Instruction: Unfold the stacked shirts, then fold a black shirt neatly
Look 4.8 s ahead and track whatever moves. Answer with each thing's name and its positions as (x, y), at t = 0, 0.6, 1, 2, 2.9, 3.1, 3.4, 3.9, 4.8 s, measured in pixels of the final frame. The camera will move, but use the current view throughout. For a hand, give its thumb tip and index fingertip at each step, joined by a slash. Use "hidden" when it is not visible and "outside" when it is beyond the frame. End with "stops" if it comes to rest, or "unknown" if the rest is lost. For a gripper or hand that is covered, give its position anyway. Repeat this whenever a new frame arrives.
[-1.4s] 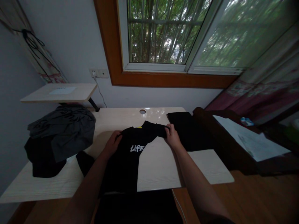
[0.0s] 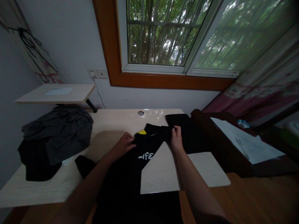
black T-shirt with white LIFE print: (128, 163) (125, 155) (129, 157) (125, 163) (130, 146) (131, 147) (134, 143) (131, 150) (131, 158)
left hand: (135, 146)/(135, 143) (115, 133)/(113, 126) (113, 142)/(113, 139) (105, 150)/(108, 144) (111, 143)/(114, 140) (110, 145)/(112, 138) (113, 146)/(115, 138) (106, 151)/(99, 160) (107, 157)/(104, 163)
right hand: (173, 129)/(173, 128) (176, 125)/(174, 126) (175, 119)/(173, 121) (168, 140)/(166, 128) (152, 149)/(150, 142) (158, 146)/(153, 138) (161, 133)/(153, 125) (157, 139)/(157, 139) (153, 152)/(159, 159)

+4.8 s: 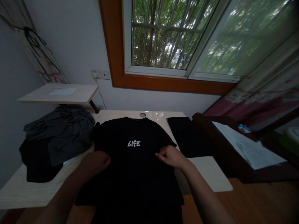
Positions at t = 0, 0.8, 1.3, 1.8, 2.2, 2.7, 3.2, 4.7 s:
black T-shirt with white LIFE print: (133, 161) (132, 164) (132, 164) (132, 164) (129, 164) (130, 166) (131, 162) (130, 160)
left hand: (109, 159)/(106, 165) (85, 144)/(88, 135) (86, 138)/(84, 135) (89, 139)/(90, 134) (84, 136)/(85, 131) (112, 134)/(113, 134) (118, 130)/(116, 124) (122, 129)/(123, 121)
right hand: (156, 155)/(162, 163) (153, 151)/(151, 153) (169, 142)/(167, 138) (168, 144)/(169, 146) (176, 130)/(178, 131) (156, 132)/(155, 133) (144, 130)/(145, 124) (141, 130)/(139, 124)

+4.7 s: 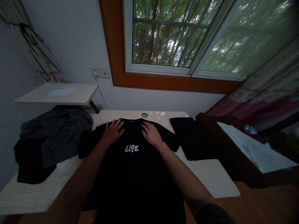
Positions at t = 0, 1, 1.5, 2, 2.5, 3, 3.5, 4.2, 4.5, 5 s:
black T-shirt with white LIFE print: (132, 163) (126, 162) (125, 162) (125, 162) (125, 162) (125, 163) stops
left hand: (124, 130)/(124, 122) (116, 128)/(114, 122) (114, 127)/(115, 122) (115, 129)/(115, 124) (115, 131)/(114, 125) (117, 139)/(116, 130) (116, 139)/(116, 132) stops
right hand: (143, 131)/(141, 125) (167, 140)/(171, 133) (173, 136)/(171, 131) (151, 136)/(149, 131) (137, 131)/(139, 125) (147, 135)/(146, 129) (147, 139)/(145, 134) (159, 151)/(156, 142) (160, 153)/(157, 143) (160, 155)/(153, 146)

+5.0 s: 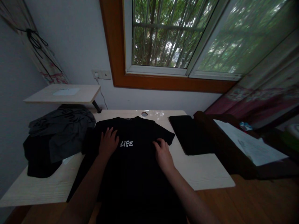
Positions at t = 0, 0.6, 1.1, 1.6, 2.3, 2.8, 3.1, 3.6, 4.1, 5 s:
black T-shirt with white LIFE print: (127, 160) (141, 160) (146, 161) (137, 161) (133, 160) (133, 158) (133, 159) (132, 157) stops
left hand: (117, 137)/(117, 131) (131, 143)/(130, 135) (127, 140)/(126, 133) (110, 134)/(113, 129) (124, 127)/(122, 122) (121, 125)/(119, 119) (121, 125)/(122, 121) (121, 123)/(120, 117) (118, 123)/(118, 118) (155, 147)/(158, 140)
right hand: (159, 150)/(153, 142) (173, 147)/(167, 143) (166, 140)/(162, 137) (144, 144)/(142, 138) (143, 127)/(144, 121) (150, 124)/(150, 120) (145, 124)/(145, 121) (143, 125)/(144, 120) (166, 126)/(169, 124) (174, 122)/(176, 121)

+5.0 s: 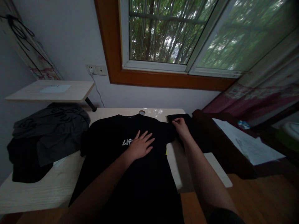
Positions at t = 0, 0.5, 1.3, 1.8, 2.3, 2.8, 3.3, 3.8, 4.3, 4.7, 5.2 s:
left hand: (152, 148)/(155, 140) (158, 149)/(162, 142) unknown
right hand: (173, 121)/(175, 121) (168, 130)/(173, 121) (161, 135)/(157, 132) (164, 148)/(160, 139) (165, 148)/(160, 142) (156, 147)/(153, 145) (156, 147)/(155, 148) (149, 136)/(149, 130) (146, 129)/(147, 122) (144, 126)/(146, 120) (151, 128)/(151, 122)

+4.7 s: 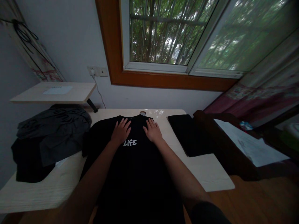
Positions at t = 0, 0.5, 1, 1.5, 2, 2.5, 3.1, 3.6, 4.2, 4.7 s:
black T-shirt with white LIFE print: (130, 159) (129, 160) (129, 160) (130, 161) (142, 160) stops
left hand: (130, 129)/(131, 122) (109, 135)/(113, 129) (115, 140)/(117, 133) (118, 142)/(120, 134) (131, 140)/(131, 133) (131, 132)/(129, 124) (130, 125)/(127, 119) stops
right hand: (145, 127)/(147, 121) (152, 129)/(152, 123) (156, 137)/(157, 131) (159, 139)/(160, 135) (171, 140)/(172, 136) (150, 131)/(151, 125) (152, 123)/(154, 118) (146, 124)/(145, 121) (146, 122)/(147, 118) (147, 123)/(147, 119)

